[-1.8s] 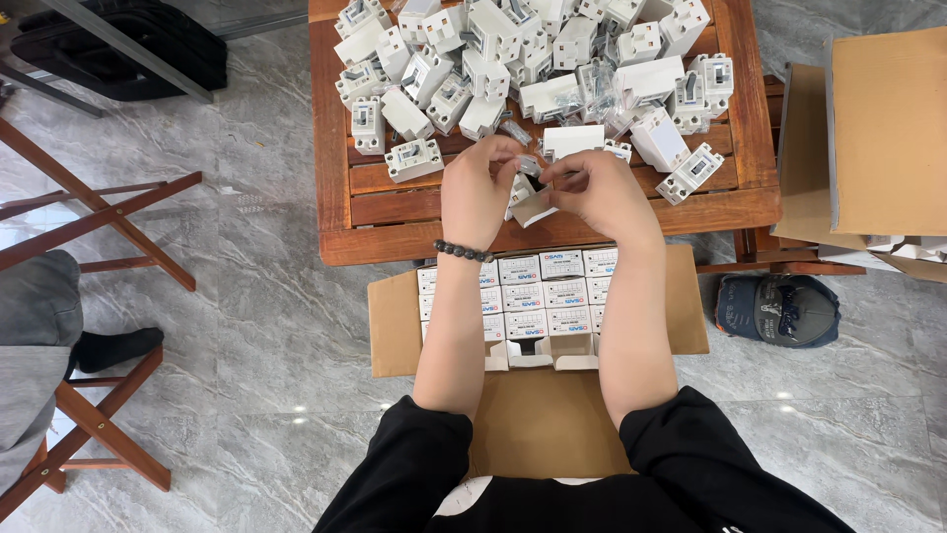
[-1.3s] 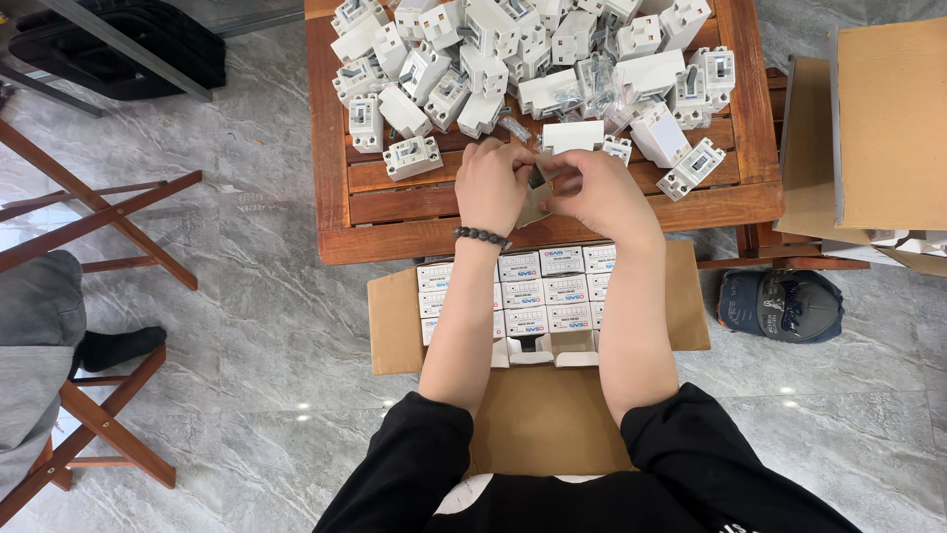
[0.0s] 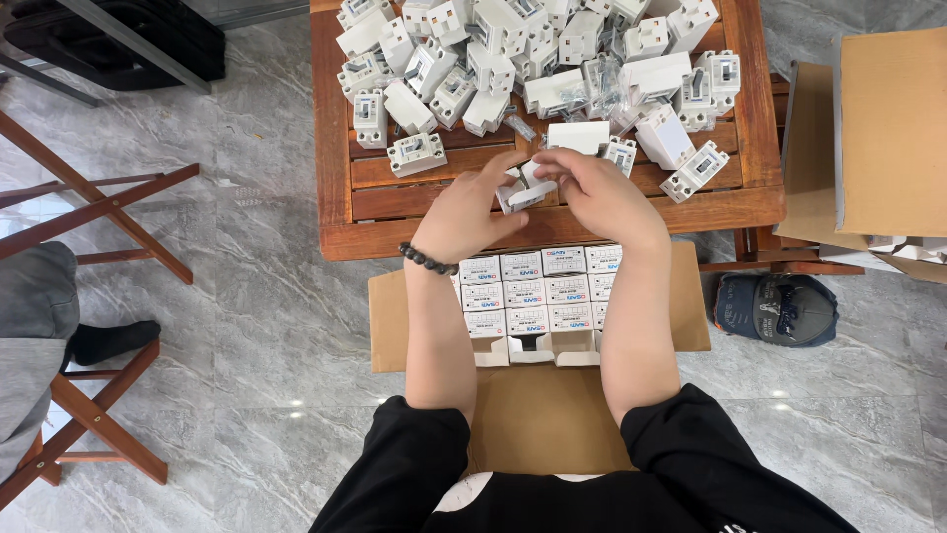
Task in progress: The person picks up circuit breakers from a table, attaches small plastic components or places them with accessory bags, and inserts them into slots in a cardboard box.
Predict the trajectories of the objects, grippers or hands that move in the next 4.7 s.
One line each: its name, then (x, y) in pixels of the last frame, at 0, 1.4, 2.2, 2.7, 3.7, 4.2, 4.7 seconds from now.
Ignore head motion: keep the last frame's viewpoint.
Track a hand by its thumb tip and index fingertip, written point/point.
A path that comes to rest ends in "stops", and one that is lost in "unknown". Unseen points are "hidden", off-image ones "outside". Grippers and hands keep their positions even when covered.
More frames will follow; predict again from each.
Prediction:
small white printed carton: (525, 188) (522, 186) (520, 185) (519, 180) (427, 332) (427, 342) (459, 343)
left hand: (514, 222)/(522, 159) (508, 169)/(515, 168) (506, 165)/(513, 162) (522, 181)/(518, 161) (418, 351)/(413, 314) (423, 360)/(429, 316) (453, 357)/(466, 323)
right hand: (564, 177)/(536, 157) (538, 163)/(532, 158) (532, 158)/(526, 154) (532, 165)/(529, 162) (556, 231)/(554, 186) (494, 317)/(486, 290) (494, 300)/(488, 262)

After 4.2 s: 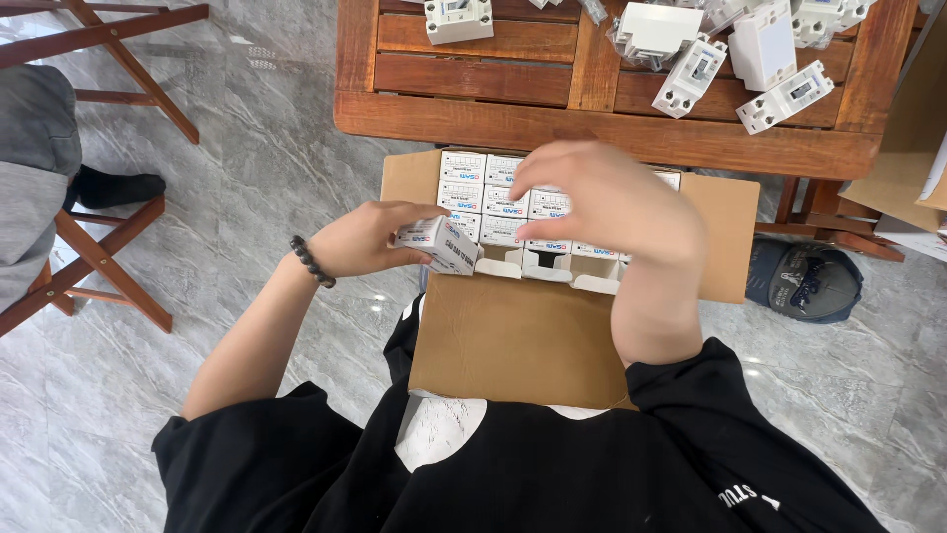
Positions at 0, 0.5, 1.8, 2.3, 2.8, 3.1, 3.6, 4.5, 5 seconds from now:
small white printed carton: (440, 243) (473, 252) hidden (460, 267) (460, 267) (460, 267) (460, 267) hidden hidden
small white printed carton: (500, 261) (500, 261) (521, 276) (647, 55) (748, 86) stops
white circuit breaker: (459, 19) (459, 19) (459, 19) (459, 19) (459, 19) (466, 25) outside (693, 75) (654, 102)
left hand: (431, 262)/(445, 217) (463, 266)/(482, 232) (479, 287)/(483, 270) (558, 116)/(542, 127) (541, 97)/(536, 48) (454, 53)/outside (564, 11)/outside (664, 124)/(690, 11) (649, 146)/(667, 14)
right hand: (521, 227)/(518, 194) (526, 206)/(527, 163) (608, 147)/(622, 109) (640, 120)/(653, 89) (647, 117)/(663, 88) (648, 116)/(663, 88) (643, 107)/(687, 34) (661, 122)/(734, 18) (633, 140)/(683, 50)

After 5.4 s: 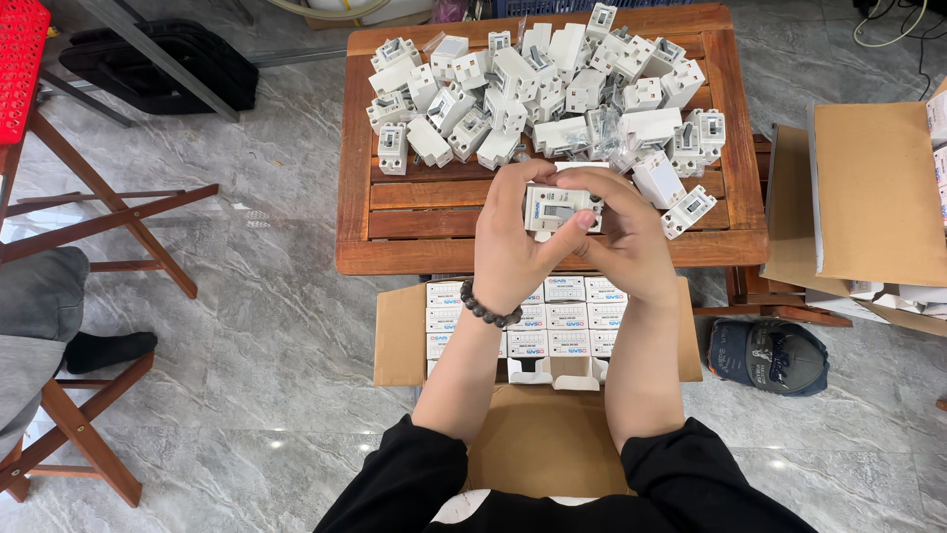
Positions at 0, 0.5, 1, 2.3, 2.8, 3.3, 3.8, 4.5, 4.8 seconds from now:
white circuit breaker: (562, 210) (574, 192) (582, 189) (577, 189) (606, 184) (599, 181) (588, 190) (561, 209) (563, 207)
left hand: (587, 215)/(550, 168) (520, 182)/(558, 159) (551, 187)/(558, 168) (553, 183)/(557, 173) (566, 227)/(554, 153) (550, 210)/(539, 159) (562, 235)/(533, 159) (565, 227)/(542, 175) (568, 227)/(546, 181)
right hand: (555, 227)/(563, 178) (555, 219)/(562, 169) (563, 205)/(570, 166) (552, 211)/(571, 169) (586, 207)/(616, 152) (606, 214)/(659, 147) (593, 218)/(635, 178) (589, 225)/(603, 177) (594, 220)/(591, 169)

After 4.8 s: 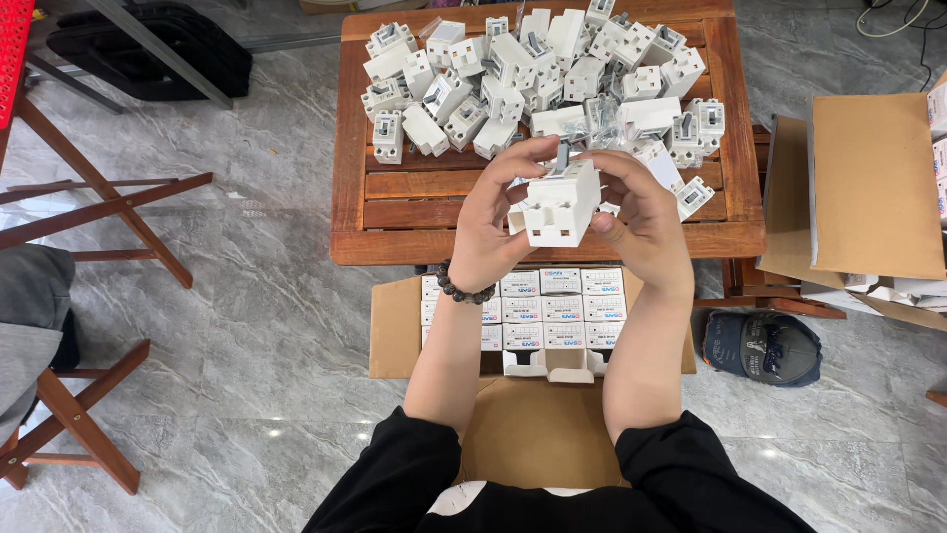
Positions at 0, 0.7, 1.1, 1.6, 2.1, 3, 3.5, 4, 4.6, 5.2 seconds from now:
white circuit breaker: (561, 201) (566, 191) (566, 191) (561, 193) (558, 193) (591, 184) (598, 182) (603, 185) (606, 195) (608, 192)
left hand: (566, 221)/(544, 174) (562, 214)/(540, 168) (565, 215)/(543, 169) (562, 210)/(544, 167) (565, 211)/(550, 166) (562, 232)/(538, 158) (555, 220)/(550, 176) (566, 224)/(564, 179) (563, 229)/(569, 192) (549, 210)/(564, 178)
right hand: (593, 214)/(589, 161) (606, 220)/(603, 176) (583, 242)/(609, 178) (575, 232)/(606, 172) (594, 206)/(601, 174) (648, 185)/(622, 163) (655, 181)/(627, 142) (643, 189)/(616, 128) (653, 202)/(632, 128) (651, 208)/(656, 130)

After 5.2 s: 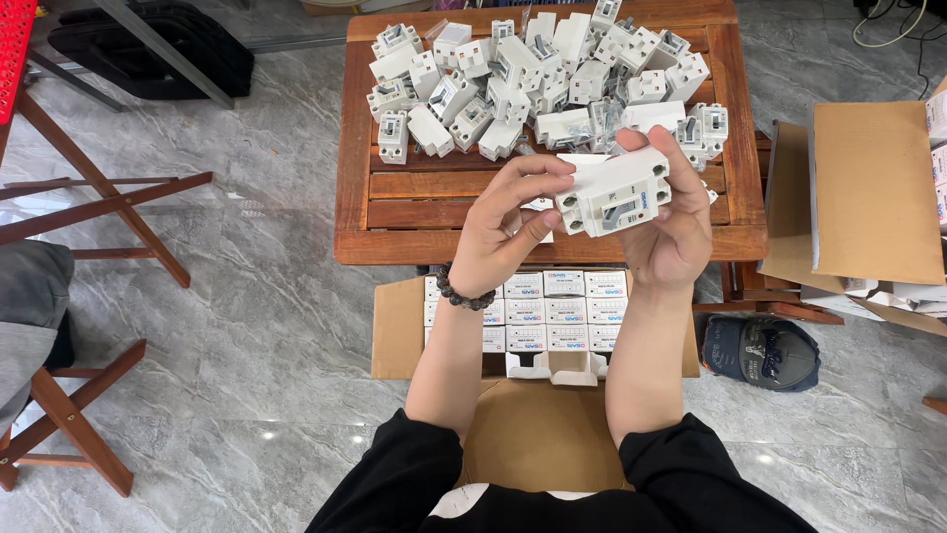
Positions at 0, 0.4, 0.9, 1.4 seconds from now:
white circuit breaker: (613, 194) (608, 196) (586, 177) (575, 170)
left hand: (555, 211)/(570, 179) (547, 204)/(561, 171) (523, 188)/(535, 156) (525, 188)/(534, 152)
right hand: (654, 211)/(659, 134) (644, 214)/(658, 140) (613, 208)/(638, 142) (602, 197)/(623, 145)

